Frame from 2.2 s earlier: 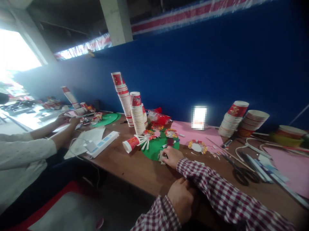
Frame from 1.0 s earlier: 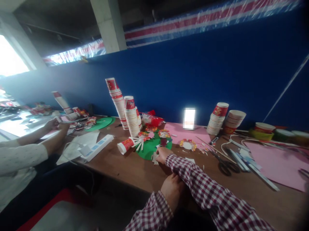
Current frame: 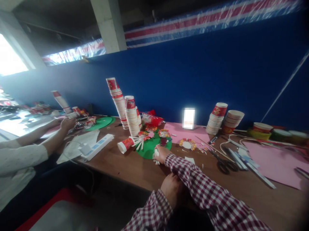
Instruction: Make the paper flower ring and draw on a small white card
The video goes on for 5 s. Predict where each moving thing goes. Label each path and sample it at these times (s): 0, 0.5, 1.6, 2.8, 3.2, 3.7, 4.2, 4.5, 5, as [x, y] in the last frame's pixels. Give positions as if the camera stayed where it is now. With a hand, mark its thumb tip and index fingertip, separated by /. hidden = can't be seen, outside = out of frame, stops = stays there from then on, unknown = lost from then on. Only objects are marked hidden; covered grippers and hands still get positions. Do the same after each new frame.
clear sticker sheet with small gems: [156, 156] [188, 164] [192, 166] [191, 166] [191, 167] [189, 168] [189, 168] [189, 169] [191, 163]
left hand: [190, 188]/[187, 184] [187, 187]/[186, 188] [187, 176]/[191, 175] [187, 176]/[192, 172] [187, 177]/[192, 175] [186, 156]/[184, 159] [187, 156]/[186, 157] [187, 160]/[188, 159] [192, 154]/[187, 155]
right hand: [154, 154]/[155, 150] [188, 159]/[187, 158] [191, 162]/[191, 158] [189, 163]/[189, 160] [189, 163]/[190, 160] [189, 162]/[190, 161] [190, 162]/[190, 154] [190, 163]/[190, 154] [194, 156]/[192, 156]

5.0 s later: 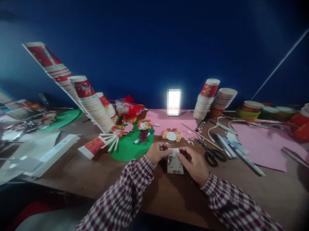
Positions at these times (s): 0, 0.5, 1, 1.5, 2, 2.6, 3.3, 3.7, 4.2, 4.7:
left hand: [175, 151]/[170, 150] [177, 153]/[172, 151] [178, 154]/[175, 155] [178, 157]/[175, 158] [178, 157]/[176, 157] [179, 154]/[172, 159] stops
right hand: [177, 154]/[176, 152] [178, 153]/[177, 157] [178, 152]/[178, 154] [178, 152]/[178, 154] [178, 152]/[178, 154] [178, 151]/[178, 153] [178, 151]/[177, 153] [184, 145]/[178, 150] [184, 146]/[181, 154] [182, 147]/[182, 156]

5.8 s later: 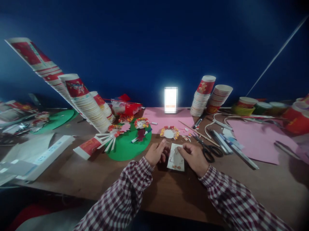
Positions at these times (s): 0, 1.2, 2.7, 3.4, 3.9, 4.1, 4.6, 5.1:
left hand: [167, 138]/[170, 152] [174, 150]/[172, 150] [174, 151]/[172, 152] [175, 151]/[174, 151] [175, 152]/[173, 152] [176, 152]/[173, 152] [174, 147]/[174, 151] [176, 152]/[173, 152]

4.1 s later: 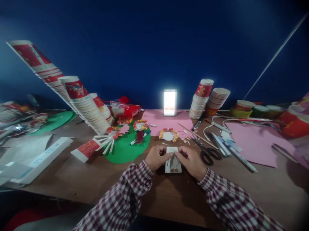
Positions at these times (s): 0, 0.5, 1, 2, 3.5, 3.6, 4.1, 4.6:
black scissors: [206, 153] [206, 153] [206, 153] [206, 153] [209, 155] [211, 155] [208, 159] hidden
right hand: [175, 153]/[176, 157] [174, 152]/[176, 157] [174, 153]/[174, 158] [176, 153]/[175, 156] [214, 161]/[210, 156] [213, 162]/[211, 158] [215, 168]/[210, 163] [205, 166]/[201, 159]

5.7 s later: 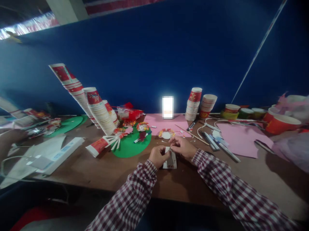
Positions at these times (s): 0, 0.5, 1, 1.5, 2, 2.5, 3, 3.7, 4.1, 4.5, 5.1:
left hand: [171, 151]/[168, 156] [168, 153]/[166, 145] [165, 162]/[171, 160] [168, 166]/[173, 164] [167, 167]/[174, 162] [167, 165]/[174, 162] [168, 166]/[175, 161] [168, 163]/[174, 162] stops
right hand: [171, 148]/[169, 144] [172, 149]/[171, 145] [173, 150]/[171, 147] [173, 150]/[170, 147] [176, 150]/[173, 151] [176, 150]/[172, 151] [176, 149]/[172, 151] [173, 153]/[170, 153] stops

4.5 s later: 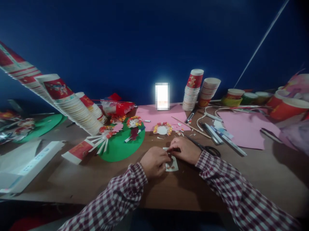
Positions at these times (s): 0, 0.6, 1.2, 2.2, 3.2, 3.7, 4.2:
right hand: [170, 152]/[168, 152] [169, 152]/[168, 152] [170, 152]/[168, 152] [169, 149]/[167, 151] [171, 148]/[170, 145] unknown

